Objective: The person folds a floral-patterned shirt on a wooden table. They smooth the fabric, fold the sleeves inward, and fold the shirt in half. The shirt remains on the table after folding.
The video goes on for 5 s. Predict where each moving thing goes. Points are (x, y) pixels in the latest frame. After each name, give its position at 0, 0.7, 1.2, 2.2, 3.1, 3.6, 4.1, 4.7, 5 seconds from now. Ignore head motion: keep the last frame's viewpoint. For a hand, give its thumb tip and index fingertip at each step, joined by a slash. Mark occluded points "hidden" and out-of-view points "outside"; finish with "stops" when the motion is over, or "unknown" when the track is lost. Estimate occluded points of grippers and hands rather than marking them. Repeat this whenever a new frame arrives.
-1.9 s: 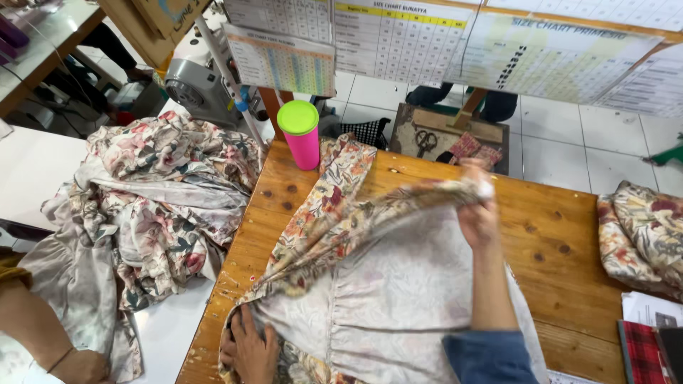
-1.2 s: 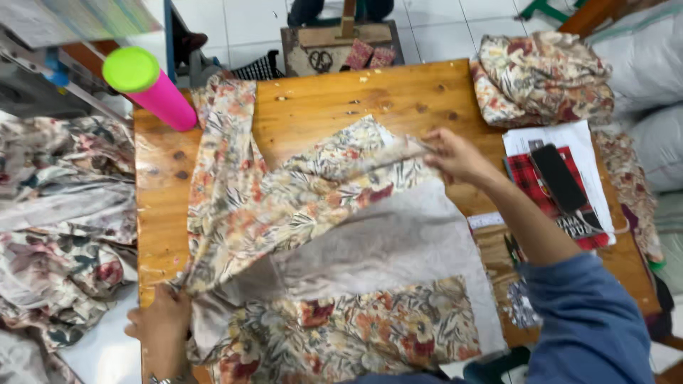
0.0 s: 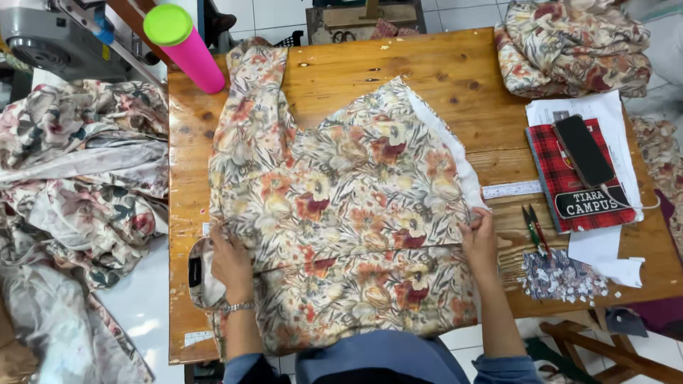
floral-patterned shirt: (341, 229) (342, 195) (339, 181) (354, 215) (358, 224) (356, 218) (358, 219) (364, 219) (364, 217)
left hand: (238, 232)/(219, 222) (236, 117)/(238, 124) (244, 108)/(226, 92) (258, 236)/(247, 233) (249, 231)/(240, 230) (265, 241)/(245, 235) (267, 249)/(246, 246) (266, 239)/(252, 246) (262, 236)/(254, 245)
right hand: (464, 221)/(479, 206) (452, 81)/(452, 89) (456, 74)/(470, 61) (486, 204)/(491, 198) (475, 211)/(484, 208) (477, 214)/(483, 211) (480, 217)/(482, 213) (486, 216)/(492, 208) (488, 211)/(494, 205)

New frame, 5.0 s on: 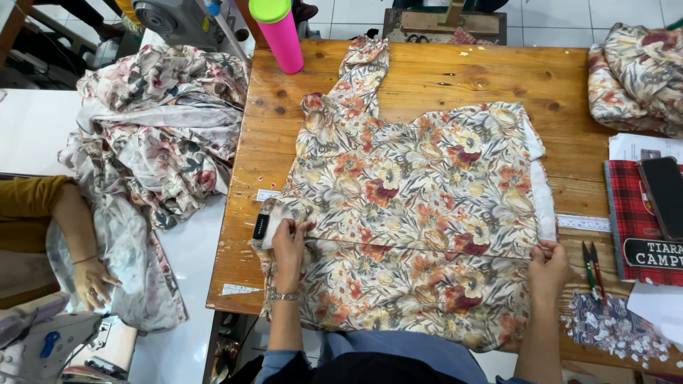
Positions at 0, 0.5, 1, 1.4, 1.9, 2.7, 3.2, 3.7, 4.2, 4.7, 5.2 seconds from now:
floral-patterned shirt: (406, 224) (405, 225) (405, 225) (399, 226) (396, 278) (383, 269) (398, 242) (404, 244) (406, 224) (414, 192) (414, 205)
left hand: (306, 220)/(296, 227) (309, 221)/(296, 225) (310, 224)/(295, 216) (333, 226)/(317, 202) (403, 240)/(425, 216) (369, 228)/(366, 204) (434, 221)/(430, 191) (330, 165)/(332, 150) (332, 116)/(324, 106) (331, 243)/(329, 216) (264, 260)/(258, 264)
right hand: (535, 247)/(543, 243) (530, 252)/(536, 247) (528, 250)/(539, 244) (525, 259)/(527, 259) (481, 334)/(495, 328) (405, 243)/(404, 221) (502, 192)/(503, 180) (539, 170)/(533, 165) (520, 114)/(534, 109) (489, 268)/(497, 239) (457, 278)/(466, 262)

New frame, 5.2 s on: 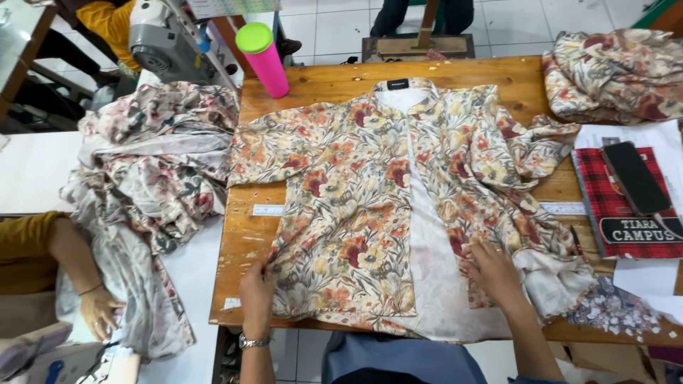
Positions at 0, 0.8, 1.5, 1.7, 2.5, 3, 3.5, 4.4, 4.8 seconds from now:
floral-patterned shirt: (406, 203) (396, 213) (396, 212) (395, 211) (402, 202) (399, 205) (397, 212) (383, 234) (381, 231)
left hand: (271, 267)/(265, 272) (276, 285)/(257, 275) (406, 167)/(403, 161) (413, 145)/(400, 132) (402, 125)/(395, 129) (391, 161)/(384, 160) (388, 178)/(387, 157) (416, 257)/(408, 225) (417, 248)/(408, 216)
right hand: (453, 267)/(460, 250) (400, 298)/(413, 294) (473, 306)/(475, 295) (466, 313)/(469, 305) (503, 312)/(505, 308) (434, 339)/(426, 325) (416, 350)/(413, 328) (454, 290)/(452, 280) (503, 254)/(507, 253)

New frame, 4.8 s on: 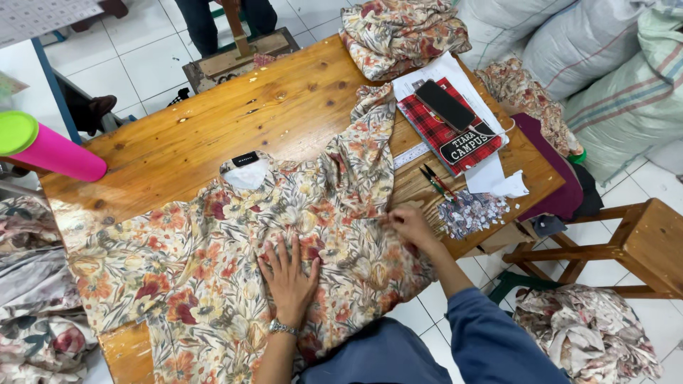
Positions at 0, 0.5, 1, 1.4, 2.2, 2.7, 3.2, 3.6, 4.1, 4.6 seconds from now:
floral-patterned shirt: (277, 261) (281, 242) (277, 238) (279, 242) (276, 242) (278, 238) (278, 242) (278, 237) (275, 238) (281, 242)
left hand: (316, 261)/(292, 236) (286, 203)/(266, 185) (274, 198)/(255, 181) (273, 199)/(254, 182) (272, 199)/(254, 182) (359, 190)/(358, 170) (390, 217)/(374, 174) (388, 214)/(367, 171) (364, 169)/(362, 153) (361, 156)/(353, 153)
right hand: (390, 219)/(392, 217) (365, 164)/(367, 140) (398, 172)/(401, 169) (474, 146)/(453, 158) (400, 170)/(398, 176) (380, 197)/(381, 187) (384, 184)/(386, 185) (422, 175)/(414, 171) (417, 262)/(412, 241) (456, 283)/(446, 281)

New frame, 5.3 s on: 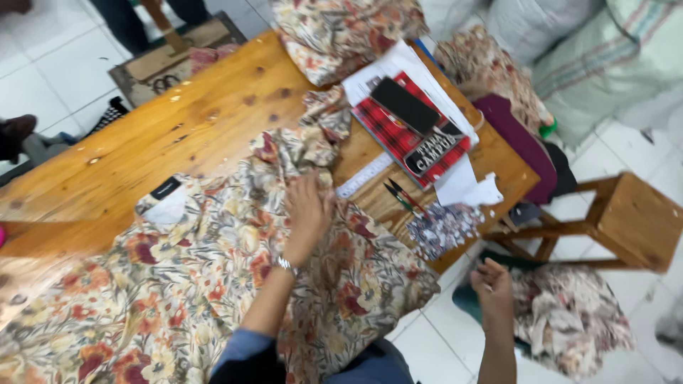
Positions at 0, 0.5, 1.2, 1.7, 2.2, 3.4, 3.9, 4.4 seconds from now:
floral-patterned shirt: (235, 288) (235, 306) (230, 305) (234, 313) (239, 303) (249, 307) (246, 301) (244, 297)
left hand: (329, 193)/(314, 172) (335, 246)/(316, 218) (134, 369)/outside outside outside outside/(156, 383) outside outside
right hand: (484, 267)/(484, 261) (320, 113)/(315, 102) (263, 223)/(244, 203) (281, 178)/(270, 172) (266, 162)/(264, 159) outside outside (291, 213)/(286, 187)

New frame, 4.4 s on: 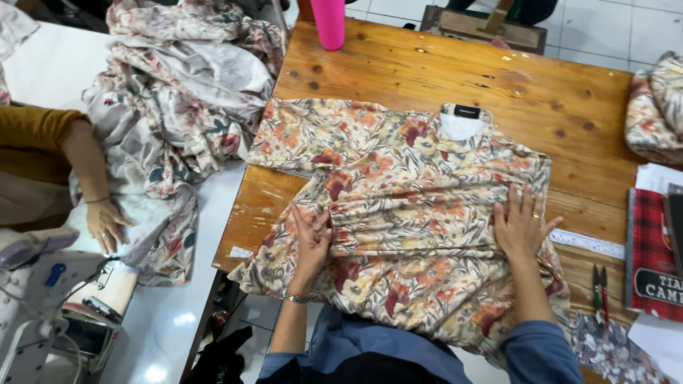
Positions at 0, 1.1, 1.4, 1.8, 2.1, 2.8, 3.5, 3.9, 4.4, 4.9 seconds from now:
floral-patterned shirt: (416, 224) (424, 251) (417, 247) (418, 241) (418, 230) (422, 234) (415, 240) (416, 238) (416, 242) (423, 247)
left hand: (329, 229)/(289, 202) (385, 236)/(401, 209) (382, 176)/(384, 160) (365, 138)/(355, 119) (385, 165)/(380, 141) (339, 213)/(342, 202) (319, 210)/(321, 207) (316, 211)/(323, 202) (455, 279)/(471, 263) (449, 303)/(462, 298)
right hand: (498, 210)/(514, 190) (340, 304)/(334, 279) (519, 238)/(532, 235) (539, 244)/(546, 238) (504, 258)/(504, 248) (508, 267)/(513, 254) (500, 276)/(515, 263) (487, 297)/(500, 282) (488, 300)/(493, 278) (493, 284)/(492, 273)

